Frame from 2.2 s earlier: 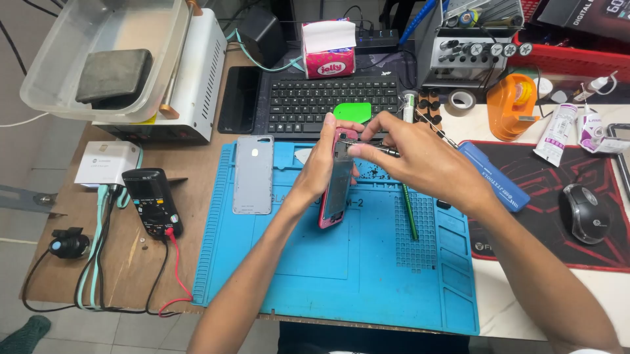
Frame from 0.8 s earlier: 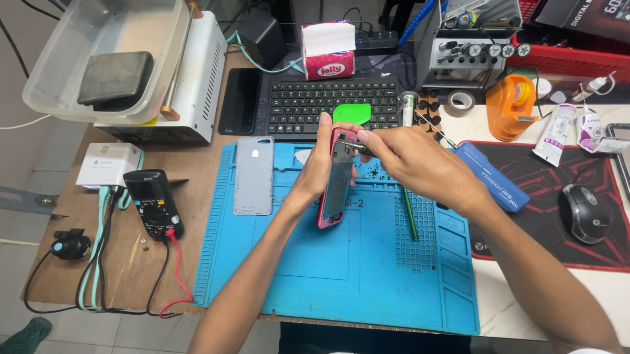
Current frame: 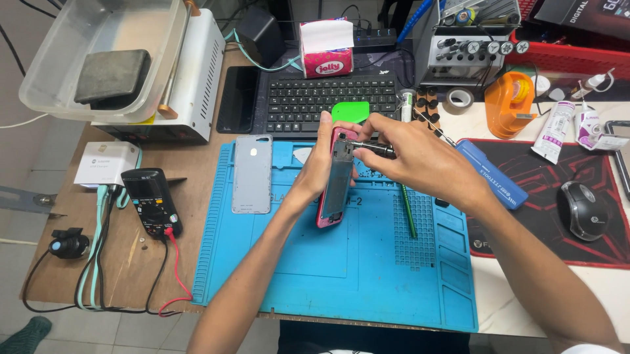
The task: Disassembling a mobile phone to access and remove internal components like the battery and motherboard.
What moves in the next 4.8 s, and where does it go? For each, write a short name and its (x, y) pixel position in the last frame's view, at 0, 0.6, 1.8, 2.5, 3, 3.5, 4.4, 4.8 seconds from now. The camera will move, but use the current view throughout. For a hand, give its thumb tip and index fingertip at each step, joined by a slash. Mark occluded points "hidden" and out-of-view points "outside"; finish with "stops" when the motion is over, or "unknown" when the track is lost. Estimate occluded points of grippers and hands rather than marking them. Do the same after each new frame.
pink smartphone with back cover removed: (336, 177) (321, 169) (271, 151) (330, 164) (333, 161) (335, 165) stops
black precision screwdriver: (377, 148) (370, 155) (341, 164) (372, 141) (372, 145) (366, 146) (368, 149) (374, 150)
left hand: (325, 113)/(366, 131) (306, 103)/(348, 121) (241, 86)/(290, 107) (319, 114)/(357, 114) (317, 111)/(356, 105) (318, 109)/(367, 106) (323, 116)/(352, 106) (328, 119)/(356, 112)
right hand: (363, 153)/(362, 145) (361, 161)/(363, 154) (330, 168)/(332, 161) (360, 153)/(349, 124) (357, 149)/(353, 136) (354, 152)/(351, 138) (358, 134)/(363, 168) (362, 153)/(369, 147)

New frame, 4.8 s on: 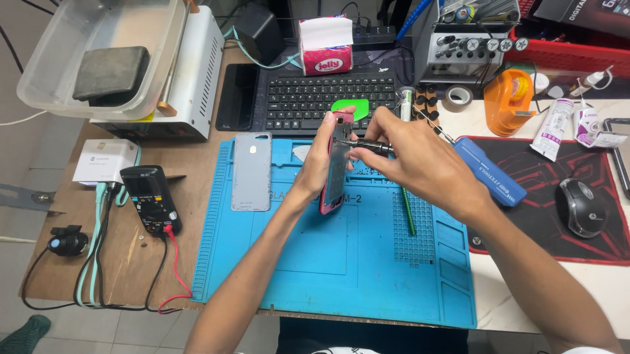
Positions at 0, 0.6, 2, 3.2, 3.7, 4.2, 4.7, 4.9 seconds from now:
pink smartphone with back cover removed: (336, 163) (337, 165) (340, 167) (340, 166) (339, 167) (340, 166) (325, 156) (289, 140)
black precision screwdriver: (374, 147) (374, 149) (382, 149) (373, 150) (376, 150) (374, 150) (384, 146) (362, 161)
left hand: (328, 115)/(355, 109) (330, 117)/(362, 113) (332, 117)/(365, 116) (331, 117)/(365, 118) (334, 116)/(364, 116) (335, 116)/(366, 115) (308, 102)/(354, 101) (262, 89)/(311, 82)
right hand: (362, 149)/(369, 143) (346, 158)/(367, 134) (358, 145)/(362, 143) (365, 137)/(370, 158) (358, 152)/(364, 153) (361, 153)/(360, 146) (371, 151)/(376, 141) (347, 163)/(349, 162)

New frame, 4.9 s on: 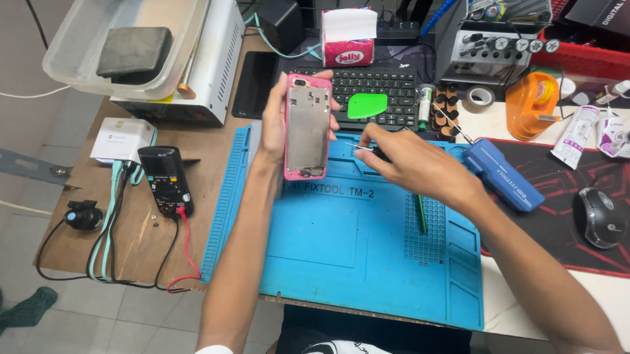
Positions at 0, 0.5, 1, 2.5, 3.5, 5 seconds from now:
pink smartphone with back cover removed: (308, 128) (272, 118) (272, 117) (306, 117) (309, 118) (311, 119)
black precision screwdriver: (380, 153) (322, 169) (320, 167) (355, 165) (359, 168) (363, 169)
left hand: (285, 75)/(334, 71) (239, 70)/(294, 62) (236, 69)/(295, 57) (270, 80)/(296, 50) (281, 90)/(299, 58) (278, 94)/(295, 62)
right hand: (365, 155)/(366, 154) (322, 167)/(328, 171) (314, 164)/(319, 163) (339, 175)/(342, 163) (337, 182)/(352, 161) (352, 177)/(355, 161)

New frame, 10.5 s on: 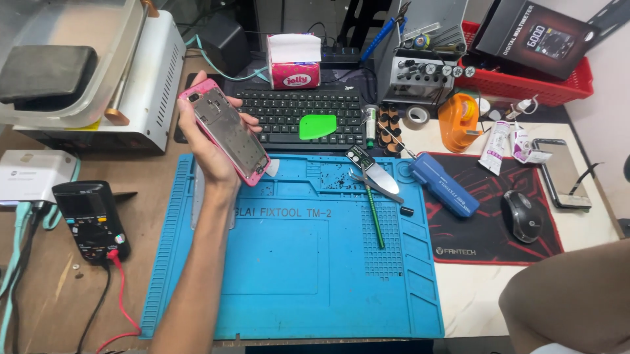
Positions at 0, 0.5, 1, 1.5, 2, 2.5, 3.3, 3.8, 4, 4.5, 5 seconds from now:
pink smartphone with back cover removed: (226, 132) (226, 132) (237, 135) (274, 147) (284, 154) (292, 158) (276, 147) (279, 151) (283, 153) (299, 161) (301, 115)
black precision screwdriver: hidden hidden (428, 150) (344, 148) (341, 197) (349, 198) (339, 179) (337, 185) stops
left hand: (178, 105)/(201, 72) (180, 104)/(204, 73) (197, 103)/(225, 74) (237, 104)/(283, 83) (247, 108)/(300, 91) (255, 112)/(311, 98) (236, 107)/(296, 106) (237, 108)/(293, 92) (253, 114)/(299, 103) (295, 178)/(323, 115) (295, 123)/(279, 98)

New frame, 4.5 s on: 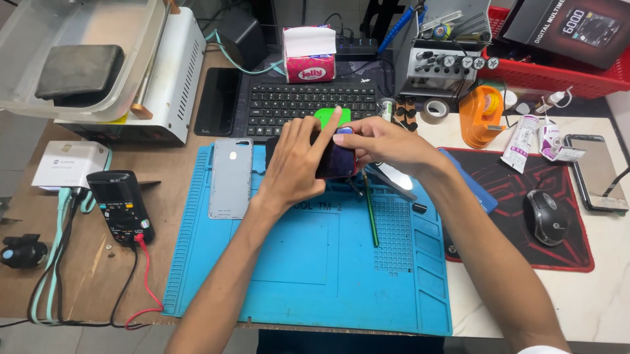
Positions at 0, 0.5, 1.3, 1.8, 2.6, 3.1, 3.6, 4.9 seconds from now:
pink smartphone with back cover removed: (313, 155) (315, 109) (289, 119) (289, 122) (286, 125) stops
left hand: (309, 172)/(337, 109) (309, 117)/(295, 92) (317, 122)/(267, 83) (321, 122)/(268, 85) (319, 122)/(259, 87) (317, 120)/(258, 88) (316, 119)/(257, 88) (316, 122)/(260, 93)
right hand: (333, 137)/(325, 150) (334, 148)/(335, 127) (329, 158)/(320, 157) (329, 161)/(321, 161) (324, 160)/(319, 164) (325, 160)/(318, 164) (320, 161)/(320, 165) (320, 164)/(316, 159)

